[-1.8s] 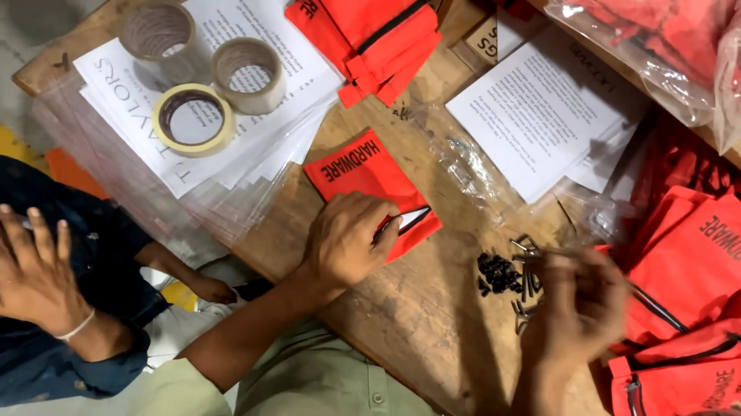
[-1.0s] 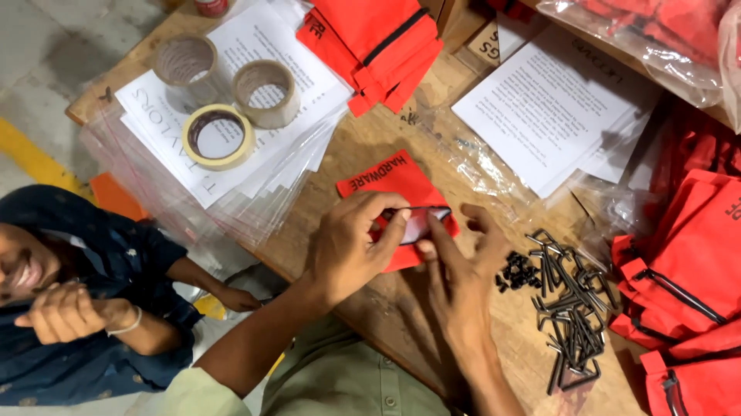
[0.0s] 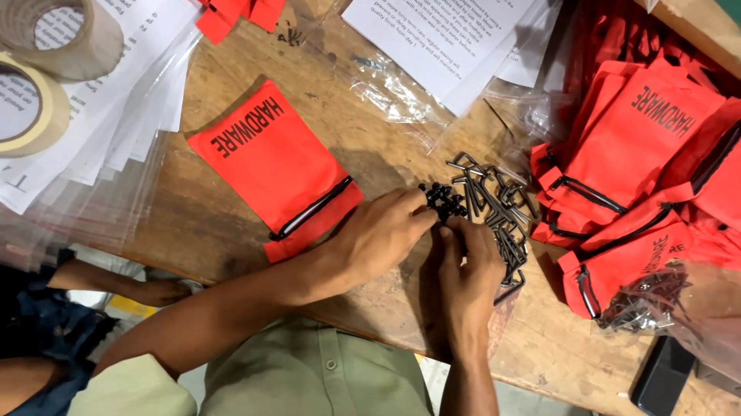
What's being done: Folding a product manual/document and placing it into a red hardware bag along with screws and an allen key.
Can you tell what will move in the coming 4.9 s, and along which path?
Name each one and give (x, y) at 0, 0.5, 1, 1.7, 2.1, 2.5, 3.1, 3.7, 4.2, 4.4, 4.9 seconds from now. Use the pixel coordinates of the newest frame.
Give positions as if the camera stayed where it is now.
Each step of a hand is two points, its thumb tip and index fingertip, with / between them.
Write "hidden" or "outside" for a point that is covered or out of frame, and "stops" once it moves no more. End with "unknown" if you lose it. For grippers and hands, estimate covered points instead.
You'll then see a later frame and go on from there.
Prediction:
left hand: (416, 226)/(428, 214) (392, 185)/(408, 189) (350, 157)/(410, 166) (344, 157)/(408, 168) stops
right hand: (447, 231)/(451, 222) (439, 223)/(446, 210) (429, 228)/(434, 214) (434, 221)/(442, 204) (437, 228)/(440, 218) (438, 225)/(436, 210) (445, 227)/(452, 210) (437, 228)/(439, 216) (422, 223)/(439, 197) (466, 220)/(471, 201) (447, 220)/(453, 209)

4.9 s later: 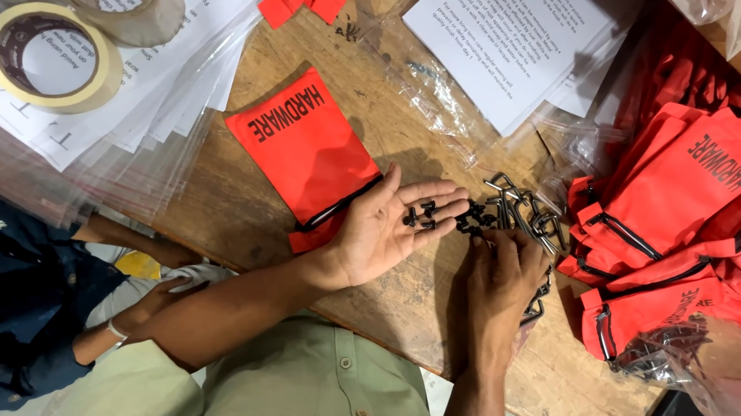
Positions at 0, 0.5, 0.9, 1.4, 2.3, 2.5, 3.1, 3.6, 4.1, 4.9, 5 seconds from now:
red HARDWARE zip bag: (304, 155) (304, 155) (304, 155) (304, 155) (304, 155) (304, 155) (304, 155) (304, 155) (322, 176) (377, 210) (378, 207)
handful of small black screws: (421, 216) (421, 215) (425, 219) (426, 223) (426, 220) (425, 222) (427, 221) (403, 235) (379, 248) hidden hidden
left hand: (390, 162)/(454, 185) (391, 163)/(452, 183) (396, 165)/(457, 186) (395, 166)/(459, 188) (395, 166)/(459, 188) (396, 168)/(457, 188) (403, 174)/(463, 193) (424, 231)/(448, 188) (342, 222)/(338, 209) (358, 223)/(357, 218) (355, 226)/(354, 217)
right hand: (481, 242)/(489, 233) (436, 246)/(446, 228) (450, 247)/(457, 232) (444, 259)/(442, 240) (445, 265)/(433, 225) (452, 263)/(443, 229) (479, 249)/(502, 216) (455, 227)/(423, 204) (438, 227)/(373, 216) (458, 210)/(370, 206) (454, 210)/(364, 203)

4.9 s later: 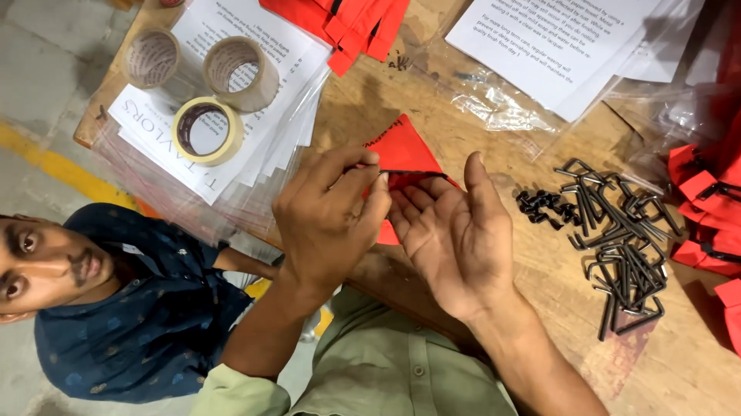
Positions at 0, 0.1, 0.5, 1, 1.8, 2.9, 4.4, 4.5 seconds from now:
red HARDWARE zip bag: (399, 168) (401, 165) (398, 172) (391, 176) (388, 164) (376, 172) outside outside
left hand: (379, 180)/(375, 174) (376, 182)/(373, 173) (368, 185)/(364, 172) (370, 229)/(374, 216) (376, 232)/(374, 219) (355, 217)/(365, 189) (415, 201)/(420, 177) (422, 202)/(430, 181)
right hand: (481, 155)/(398, 168) (476, 156)/(394, 167) (442, 206)/(398, 187) (425, 255)/(413, 224) (404, 240)/(399, 220) (432, 204)/(422, 151) (657, 225)/(659, 201) (635, 220)/(638, 195)

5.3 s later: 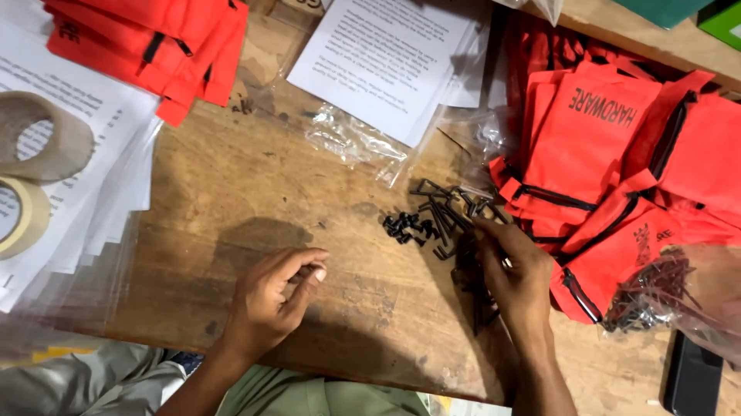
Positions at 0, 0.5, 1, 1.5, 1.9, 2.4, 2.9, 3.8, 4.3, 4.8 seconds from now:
clear plastic bag: (353, 139) (353, 139) (353, 139) (353, 139) (350, 112) (326, 126) (318, 127) (343, 85) (350, 77) (358, 42)
stack of printed manual sheets: (376, 64) (376, 64) (376, 64) (376, 64) (376, 64) (376, 64) (376, 64) (376, 64) (376, 64) (371, 29)
right hand: (481, 241)/(480, 222) (499, 229)/(501, 212) (450, 244)/(445, 219) (370, 187)/(379, 163) (385, 149)/(382, 137) (372, 173)/(365, 143) (332, 151)/(330, 103) (351, 104)/(342, 99) (359, 96)/(353, 96) (355, 87)/(347, 72)

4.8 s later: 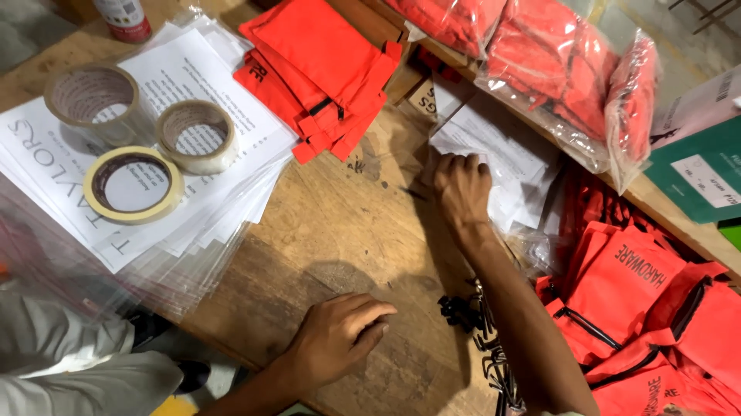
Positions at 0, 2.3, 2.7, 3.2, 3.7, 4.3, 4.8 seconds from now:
clear plastic bag: (463, 146) (400, 212) (426, 214) (454, 177) (423, 175) (434, 213) (409, 215)
stack of printed manual sheets: (496, 144) hidden hidden hidden hidden (632, 225) (507, 215)
left hand: (385, 326)/(389, 310) (431, 95)/(460, 75) (422, 134)/(439, 126) (433, 124)/(442, 117) (434, 113)/(426, 115) (414, 197)/(416, 168) (404, 190)/(409, 168)

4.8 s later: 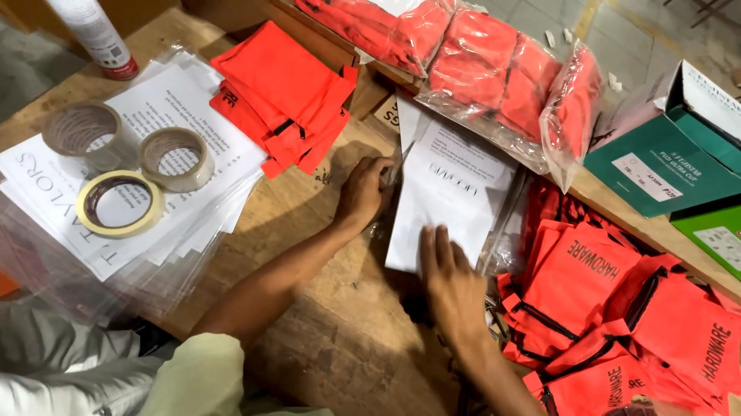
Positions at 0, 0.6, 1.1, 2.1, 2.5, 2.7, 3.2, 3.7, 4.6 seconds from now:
clear plastic bag: (384, 208) (405, 193) (415, 196) (429, 216) (429, 216) (429, 216) (429, 216) (429, 216) hidden
stack of printed manual sheets: (446, 196) (457, 160) (461, 156) (457, 175) (456, 172) (453, 171) (463, 159) (468, 161) (453, 211)
single printed manual sheet: hidden hidden hidden hidden hidden hidden hidden (454, 150) (354, 261)
left hand: (386, 188)/(390, 166) (387, 207)/(390, 179) (390, 201)/(394, 177) (438, 192)/(437, 191) (433, 189)/(434, 186) (434, 186)/(434, 184) (441, 178)/(442, 180) (439, 176)/(435, 179) (278, 260)/(282, 255)
right hand: (441, 262)/(430, 225) (419, 193)/(428, 162) (438, 192)/(438, 173) (443, 206)/(445, 186) (439, 201)/(441, 183) (439, 196)/(441, 179) (449, 189)/(448, 171) (466, 165)/(467, 171) (405, 235)/(440, 196)

